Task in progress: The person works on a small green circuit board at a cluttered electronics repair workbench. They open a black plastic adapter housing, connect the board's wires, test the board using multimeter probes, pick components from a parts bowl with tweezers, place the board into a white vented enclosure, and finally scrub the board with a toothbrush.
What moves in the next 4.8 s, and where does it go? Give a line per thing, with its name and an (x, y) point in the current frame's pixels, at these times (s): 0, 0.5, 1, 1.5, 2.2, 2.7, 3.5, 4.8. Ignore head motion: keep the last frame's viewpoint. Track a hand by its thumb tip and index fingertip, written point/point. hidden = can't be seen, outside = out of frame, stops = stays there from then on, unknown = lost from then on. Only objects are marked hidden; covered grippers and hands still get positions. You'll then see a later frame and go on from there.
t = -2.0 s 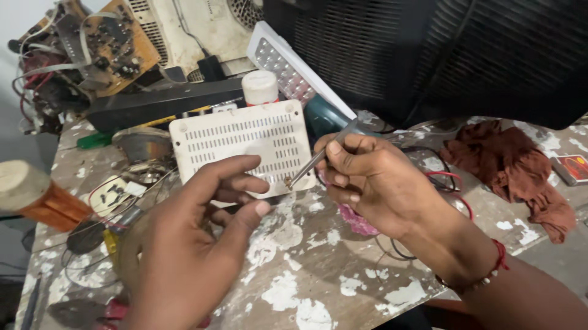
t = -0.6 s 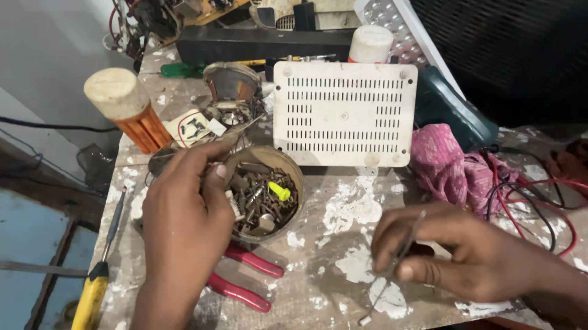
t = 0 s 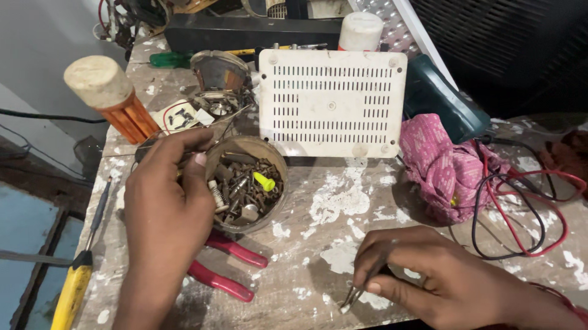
metal tweezers: (367, 278) (352, 172) (291, 126) (439, 51) (401, 111) (407, 114) (460, 13) outside
tiny white component: (345, 309) (305, 225) (248, 170) hidden hidden hidden hidden hidden
red and white vented set-top box: (332, 104) (332, 104) (332, 104) (332, 104) (324, 129) (326, 132) (327, 16) (243, 10)
left hand: (197, 156)/(203, 135) (201, 156)/(206, 135) (204, 159)/(208, 137) (214, 144)/(215, 116) (289, 89)/(260, 81) (293, 98)/(272, 66) (253, 42)/(262, 28) outside/(208, 20)
right hand: (372, 290)/(367, 286) (345, 189)/(334, 182) (287, 139)/(279, 134) (424, 65)/(406, 65) (381, 121)/(397, 105) (364, 122)/(391, 101) (407, 72)/(387, 18) (292, 23)/(304, 8)

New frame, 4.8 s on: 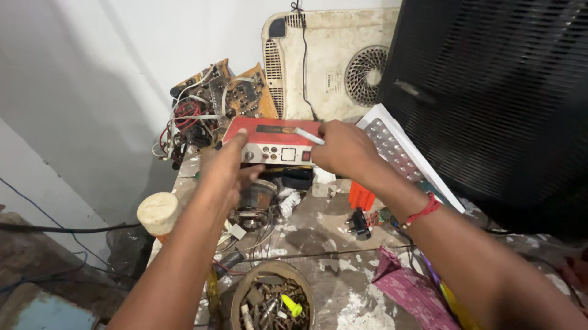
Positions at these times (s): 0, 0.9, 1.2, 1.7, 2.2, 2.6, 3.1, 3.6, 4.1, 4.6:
metal tweezers: (311, 138) (313, 166) (334, 252) (347, 290) stops
black plastic adapter shell: (297, 180) (297, 180) (300, 184) (305, 192) (312, 201) (348, 224) (325, 238) hidden hidden hidden
green circuit board wired to black plug: (384, 218) (384, 218) (384, 218) (384, 218) (384, 218) (384, 218) (384, 218) (378, 218) (376, 221) (436, 239)
left hand: (243, 136)/(245, 146) (271, 163)/(262, 163) (297, 218)/(286, 204) (292, 209)/(282, 206) (296, 221)/(288, 177) (342, 244)/(338, 217) (316, 252)/(316, 230) (357, 241)/(350, 216) (356, 242)/(348, 215) (391, 282)/(394, 211)
right hand: (314, 153)/(323, 138) (318, 182)/(312, 155) (344, 257)/(340, 246) (316, 202)/(306, 178) (344, 216)/(338, 207) (384, 224)/(385, 202) (407, 232)/(406, 220) (385, 227)/(379, 213) (378, 233)/(371, 208) (420, 253)/(416, 219)

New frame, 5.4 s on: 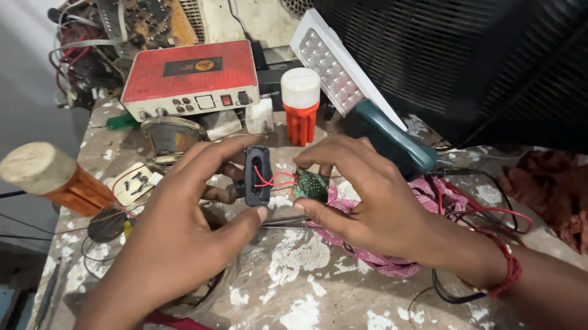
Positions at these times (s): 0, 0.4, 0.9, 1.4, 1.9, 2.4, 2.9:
green circuit board wired to black plug: (311, 186) (336, 179) (328, 186) (320, 188) (320, 194) (317, 188) (313, 180)
purple and teal toothbrush: (376, 202) (376, 202) (376, 202) (376, 202) (376, 202) (357, 163) (360, 151)
left hand: (259, 217)/(257, 138) (277, 208)/(273, 169) (321, 209)/(308, 172) (315, 210)/(307, 175) (314, 214)/(311, 182) (312, 206)/(303, 178) (313, 198)/(297, 172)
right hand: (303, 208)/(305, 161) (333, 203)/(324, 156) (327, 207)/(315, 165) (344, 206)/(320, 158) (369, 167)/(365, 151) (357, 186)/(373, 174) (361, 154)/(366, 148)

